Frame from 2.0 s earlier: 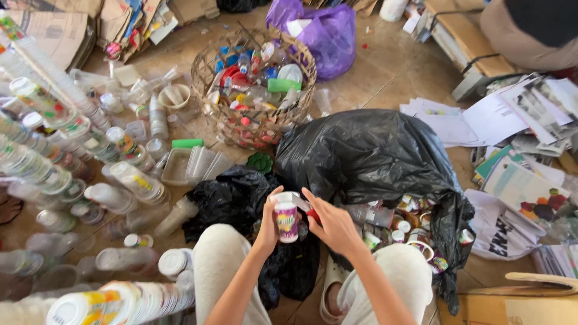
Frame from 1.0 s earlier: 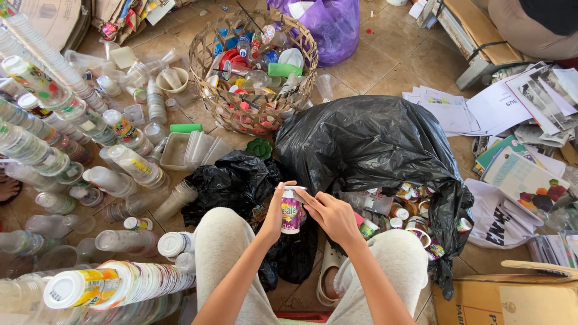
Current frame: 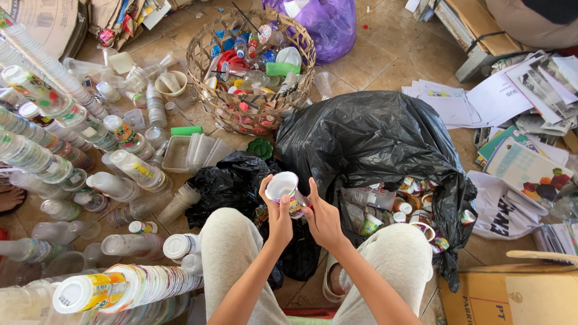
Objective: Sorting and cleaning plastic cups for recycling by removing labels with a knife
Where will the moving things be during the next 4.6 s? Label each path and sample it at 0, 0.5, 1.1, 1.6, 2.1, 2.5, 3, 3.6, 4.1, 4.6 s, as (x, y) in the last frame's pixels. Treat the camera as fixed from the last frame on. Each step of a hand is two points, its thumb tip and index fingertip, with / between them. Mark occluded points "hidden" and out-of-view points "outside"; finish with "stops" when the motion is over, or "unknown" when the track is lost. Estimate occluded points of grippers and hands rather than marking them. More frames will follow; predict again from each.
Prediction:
purple and white plastic cup: (287, 193) (288, 195) (291, 203) (290, 204) (290, 208) (293, 204) (292, 199) (282, 189) (285, 200) (283, 197)
red-handled utility knife: (306, 202) (304, 200) (308, 204) (311, 200) (309, 200) (314, 200) (314, 202) (314, 203) (340, 179) (317, 190)
left hand: (285, 195)/(270, 178) (290, 199)/(273, 181) (275, 187)/(283, 174) (276, 181)/(287, 172) (282, 181)/(296, 183) (283, 186)/(287, 177) (283, 187)/(281, 176) (286, 196)/(268, 174) (287, 210)/(278, 181) (301, 200)/(279, 176)
right hand: (307, 209)/(314, 178) (306, 203)/(309, 172) (303, 206)/(303, 179) (305, 204)/(302, 180) (303, 201)/(297, 187) (306, 200)/(299, 185) (307, 200)/(301, 185) (305, 202)/(300, 187) (340, 177)/(336, 162) (313, 188)/(309, 175)

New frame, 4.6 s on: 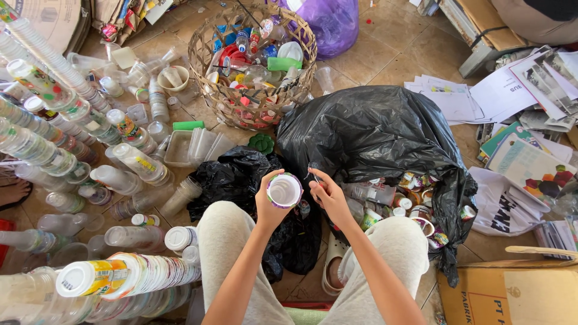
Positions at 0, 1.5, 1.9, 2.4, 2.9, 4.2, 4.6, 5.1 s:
purple and white plastic cup: (284, 191) (285, 196) (288, 193) (291, 188) (287, 188) (284, 202) stops
left hand: (301, 195)/(279, 170) (275, 175)/(284, 166) (284, 180)/(282, 168) (300, 200)/(283, 182) (291, 198)/(275, 178) (269, 174)/(295, 170) (270, 174)/(299, 172) (275, 177)/(295, 168)
right hand: (314, 182)/(310, 170) (307, 192)/(299, 177) (308, 193)/(305, 171) (311, 192)/(306, 169) (312, 193)/(304, 170) (306, 196)/(301, 174) stops

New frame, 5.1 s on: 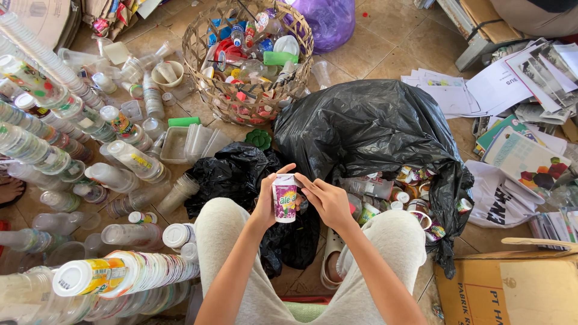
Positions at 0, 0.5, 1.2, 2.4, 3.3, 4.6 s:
purple and white plastic cup: (285, 199) (279, 193) (278, 187) (265, 179) (266, 184) (267, 177)
red-handled utility knife: (307, 187) (315, 174) (315, 187) (303, 186) (309, 182) (303, 180)
left hand: (272, 173)/(292, 164) (264, 177)/(278, 158) (284, 183)/(271, 159) (282, 187)/(261, 160) (246, 171)/(255, 154) (253, 174)/(259, 156)
right hand: (304, 190)/(296, 173) (316, 179)/(311, 161) (296, 182)/(296, 180) (284, 179)/(282, 179) (294, 168)/(288, 165) (291, 173)/(286, 162)

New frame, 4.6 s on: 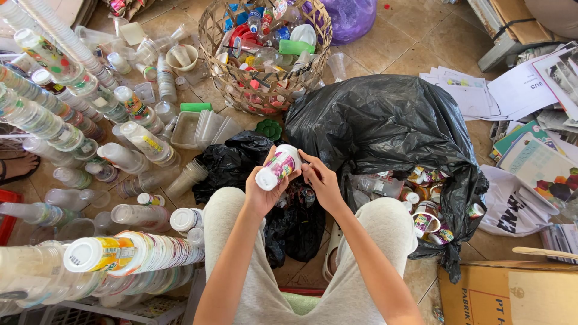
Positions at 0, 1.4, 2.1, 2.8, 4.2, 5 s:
purple and white plastic cup: (278, 168) (256, 180) (254, 170) (261, 177) stops
red-handled utility knife: (315, 172) (311, 171) (299, 183) (297, 181) (302, 191) (303, 192)
left hand: (265, 164)/(272, 147) (252, 171)/(245, 159) (243, 157)/(244, 154) (257, 165)/(253, 160) (258, 156)/(263, 156) (261, 156)/(269, 158)
right hand: (304, 165)/(299, 154) (305, 166)/(300, 152) (288, 186)/(286, 165) (298, 182)/(292, 158) (293, 191)/(283, 174) (292, 192)/(280, 177)

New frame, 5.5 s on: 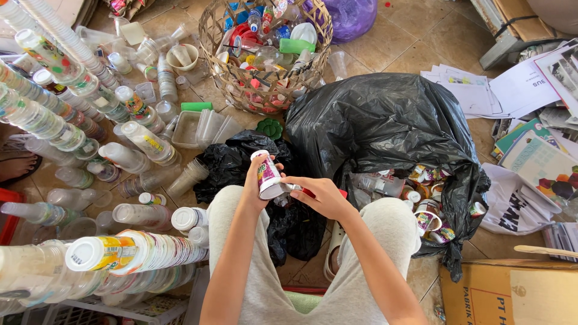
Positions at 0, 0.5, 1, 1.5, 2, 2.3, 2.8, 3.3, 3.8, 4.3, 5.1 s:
purple and white plastic cup: (267, 175) (266, 175) (252, 171) (258, 172) (260, 172) (259, 171) (260, 166) (261, 160) (263, 167) (260, 165) (261, 163)
red-handled utility knife: (305, 190) (306, 190) (310, 180) (306, 188) (307, 188) (307, 186) (304, 173) (302, 180) (301, 182) (301, 178) (298, 178)
left hand: (262, 155)/(270, 156) (261, 155)/(268, 157) (242, 154)/(241, 152) (252, 155)/(246, 150) (253, 154)/(249, 150) (253, 153)/(250, 150) (255, 157)/(244, 143) (267, 155)/(245, 146) (261, 160)/(240, 157) (250, 161)/(238, 157) (253, 155)/(240, 150)
right hand: (294, 192)/(284, 178) (291, 190)/(282, 177) (301, 182)/(296, 163) (293, 186)/(282, 171) (295, 189)/(286, 174) (295, 184)/(285, 171) (293, 172)/(290, 159) (299, 167)/(294, 160) (297, 183)/(301, 156) (295, 176)/(301, 151) (296, 176)/(296, 156)

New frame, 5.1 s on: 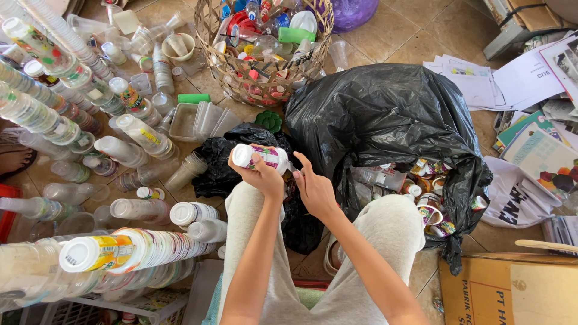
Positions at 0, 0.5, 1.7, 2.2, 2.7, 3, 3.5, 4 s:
purple and white plastic cup: (261, 159) (265, 158) (274, 160) (272, 161) (271, 159) (275, 159) (271, 164) (262, 164)
red-handled utility knife: (299, 174) (298, 171) (303, 169) (306, 171) (316, 172) (319, 177) (323, 173) (298, 175)
left hand: (253, 151)/(239, 146) (260, 150)/(244, 145) (273, 151)/(258, 144) (268, 155)/(255, 144) (273, 150)/(256, 139) (283, 152)/(264, 134) (275, 157)/(260, 138) (260, 151)/(245, 149)
right hand: (297, 173)/(297, 151) (299, 171)/(299, 153) (303, 169)/(300, 150) (311, 163)/(305, 147) (313, 163)/(305, 157) (304, 169)/(300, 171) (303, 168)/(303, 167) (300, 173)/(295, 166)

